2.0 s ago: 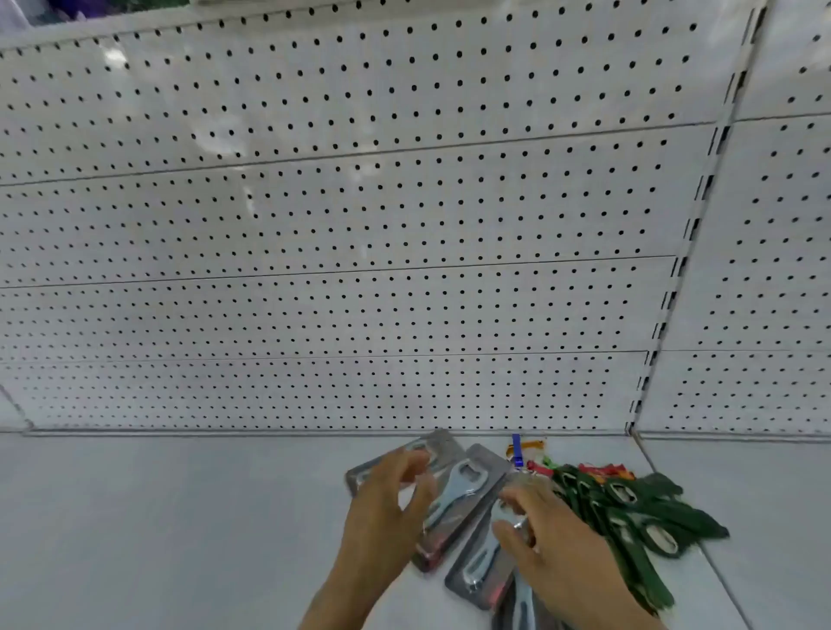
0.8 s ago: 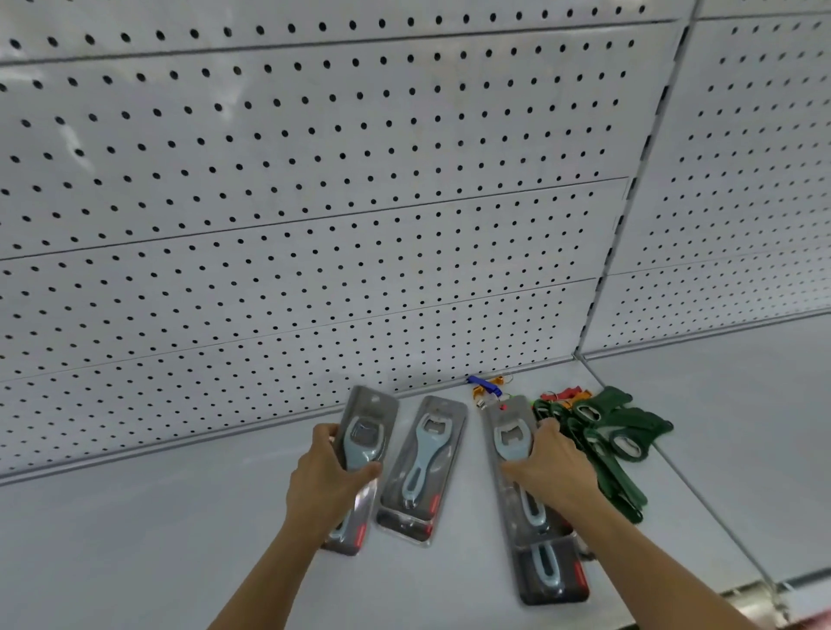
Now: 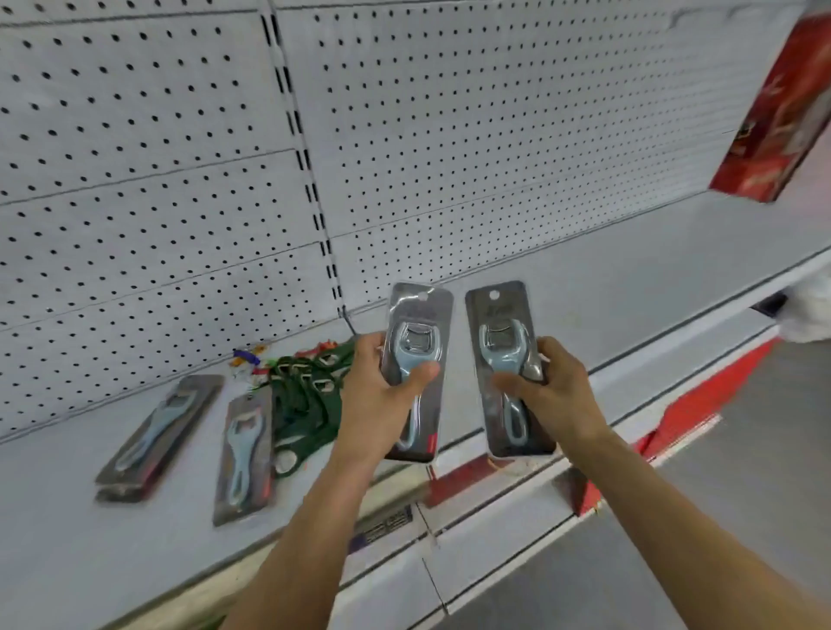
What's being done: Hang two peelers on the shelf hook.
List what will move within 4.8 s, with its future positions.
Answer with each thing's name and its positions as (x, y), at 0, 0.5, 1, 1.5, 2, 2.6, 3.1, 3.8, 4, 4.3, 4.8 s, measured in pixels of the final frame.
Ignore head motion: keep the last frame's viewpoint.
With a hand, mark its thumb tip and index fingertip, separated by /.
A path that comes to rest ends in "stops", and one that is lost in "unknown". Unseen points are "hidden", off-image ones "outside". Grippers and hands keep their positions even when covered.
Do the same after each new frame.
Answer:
light blue peeler in grey pack: (509, 369) (777, 360) outside outside outside outside outside outside outside outside outside
light blue peeler in grey pack: (415, 373) (682, 347) (798, 254) outside outside outside outside outside outside outside outside
left hand: (436, 365)/(401, 341) (699, 342)/(653, 319) (809, 252)/(771, 235) outside outside outside outside outside outside outside outside
right hand: (495, 376)/(513, 355) (767, 347)/(772, 337) outside outside outside outside outside outside outside outside outside

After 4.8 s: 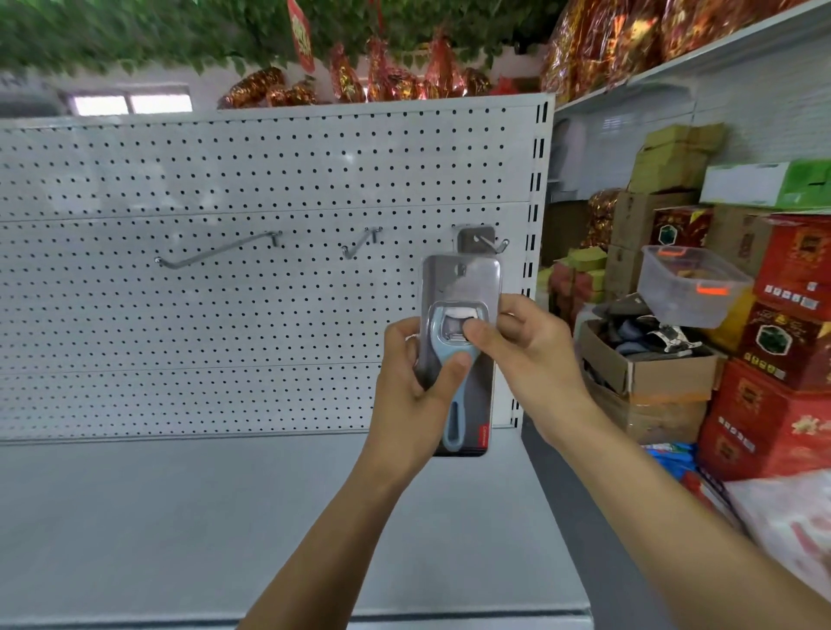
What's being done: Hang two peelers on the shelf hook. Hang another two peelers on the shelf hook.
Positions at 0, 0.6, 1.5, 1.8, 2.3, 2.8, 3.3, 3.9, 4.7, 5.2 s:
light blue peeler in grey pack: (458, 355) (504, 339) (483, 301) (478, 296) stops
left hand: (470, 352)/(442, 325) (482, 339)/(477, 320) (463, 366)/(450, 343) (457, 413)/(437, 388) (352, 570)/(335, 533) outside outside outside outside outside
right hand: (469, 325)/(471, 306) (516, 297)/(515, 280) (488, 298)/(491, 296) (488, 403)/(491, 378) (387, 557)/(380, 528) outside outside outside outside outside

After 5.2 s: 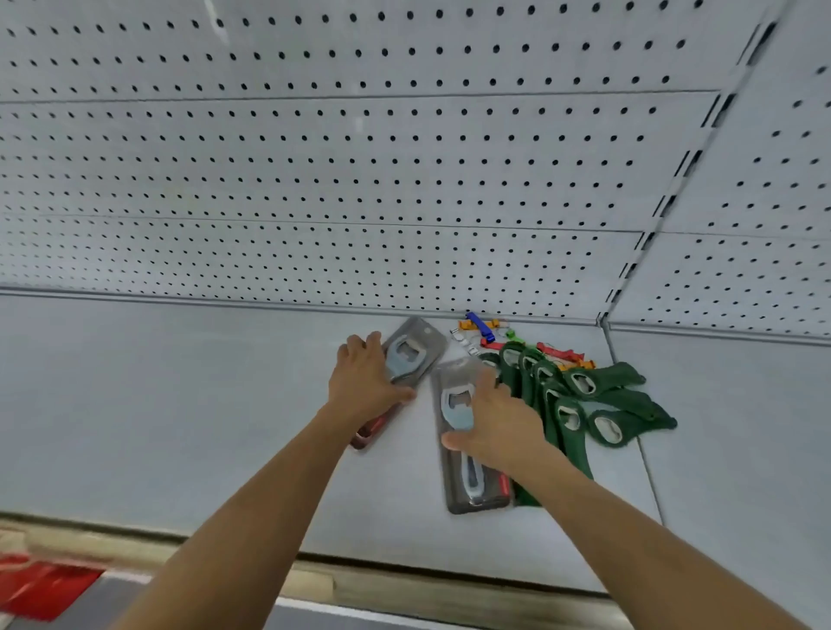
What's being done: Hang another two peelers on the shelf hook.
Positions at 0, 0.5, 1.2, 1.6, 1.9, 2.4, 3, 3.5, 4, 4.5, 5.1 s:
light blue peeler in grey pack: (470, 435) (528, 426) outside hidden hidden hidden hidden hidden hidden hidden hidden
light blue peeler in grey pack: (396, 377) (437, 398) outside outside outside outside hidden hidden hidden hidden hidden
left hand: (413, 391)/(378, 338) (450, 386)/(436, 379) outside outside outside unknown
right hand: (446, 430)/(481, 370) (503, 435)/(540, 393) outside unknown

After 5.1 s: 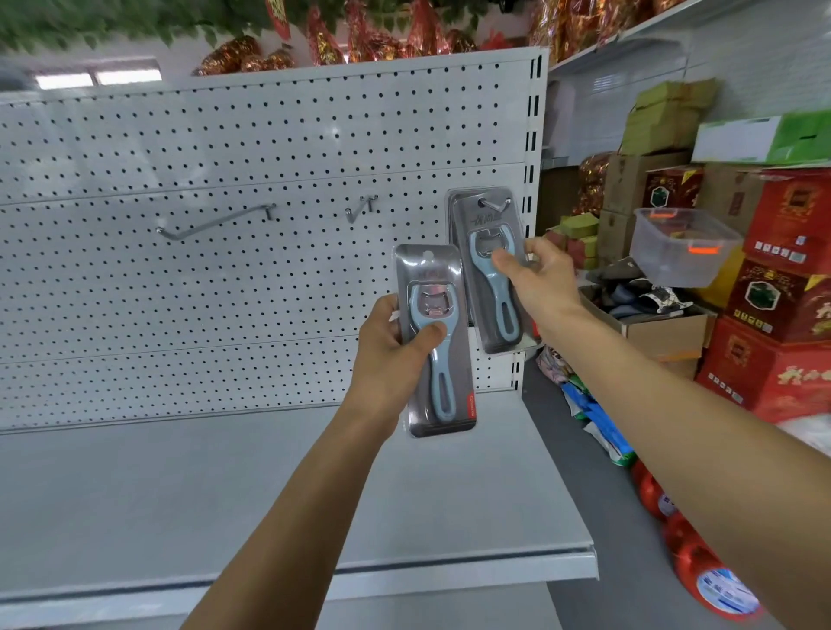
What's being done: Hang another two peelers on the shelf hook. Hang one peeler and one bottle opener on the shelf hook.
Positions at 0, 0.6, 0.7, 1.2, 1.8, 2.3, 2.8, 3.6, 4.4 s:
light blue peeler in grey pack: (497, 271) (485, 199) (485, 199) (485, 199) (485, 199) hidden hidden hidden hidden
light blue peeler in grey pack: (435, 340) (483, 327) (495, 315) (514, 295) (496, 278) (483, 270) stops
left hand: (442, 325)/(427, 301) (491, 322)/(479, 300) (502, 316)/(488, 291) (504, 323)/(473, 274) (476, 343)/(461, 308) (460, 408)/(446, 387) (318, 575)/(309, 537) outside outside
right hand: (496, 250)/(504, 253) (497, 291)/(499, 280) (510, 280)/(511, 265) (523, 248)/(522, 237) (502, 241)/(504, 241) (498, 386)/(499, 366) (346, 570)/(345, 538) outside outside

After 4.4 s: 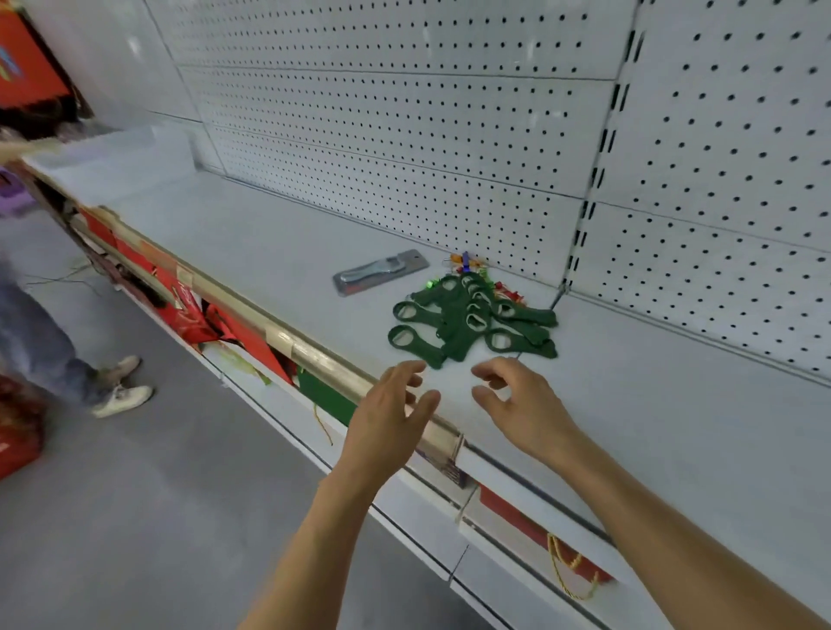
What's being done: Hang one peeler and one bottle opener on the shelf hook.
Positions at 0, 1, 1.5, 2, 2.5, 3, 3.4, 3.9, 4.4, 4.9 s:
light blue peeler in grey pack: (380, 271) (369, 260) (372, 263) (446, 273) (476, 301) (522, 357) outside hidden hidden hidden
dark green bottle opener: hidden (426, 280) (426, 280) (426, 280) (449, 287) (436, 273) (654, 484) outside hidden hidden
left hand: (437, 388)/(427, 359) (355, 279)/(359, 275) (355, 279)/(365, 278) (410, 280)/(416, 274) (430, 303)/(445, 273) (435, 293)/(445, 286) (667, 505)/(660, 525) unknown
right hand: (473, 387)/(470, 367) (380, 267)/(391, 274) (368, 269)/(385, 274) (436, 276)/(455, 277) (464, 299)/(488, 309) (500, 364)/(529, 362) outside unknown

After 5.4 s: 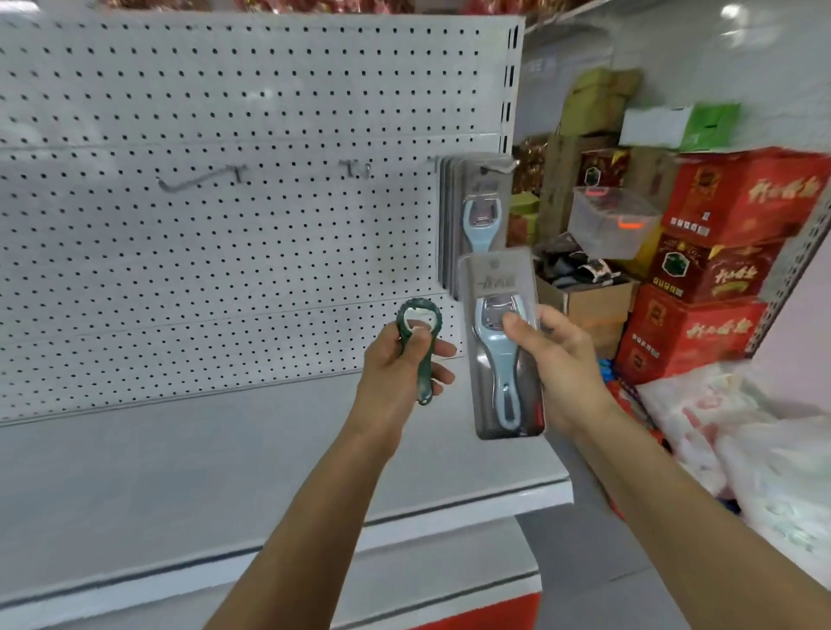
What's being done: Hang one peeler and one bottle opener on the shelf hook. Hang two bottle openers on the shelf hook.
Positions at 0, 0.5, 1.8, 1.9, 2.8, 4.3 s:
light blue peeler in grey pack: (503, 343) (513, 246) (494, 237) stops
dark green bottle opener: (421, 348) (440, 250) (387, 268) (381, 258) (365, 207) (334, 225)
left hand: (421, 327)/(435, 327) (440, 228)/(447, 233) (378, 240)/(395, 258) (371, 233)/(394, 245) (330, 261)/(335, 256) (240, 593)/(246, 550)
right hand: (504, 318)/(501, 312) (521, 216)/(517, 210) (418, 272)/(413, 280) (382, 283)/(388, 303) (386, 224)/(381, 232) (292, 582)/(292, 544)

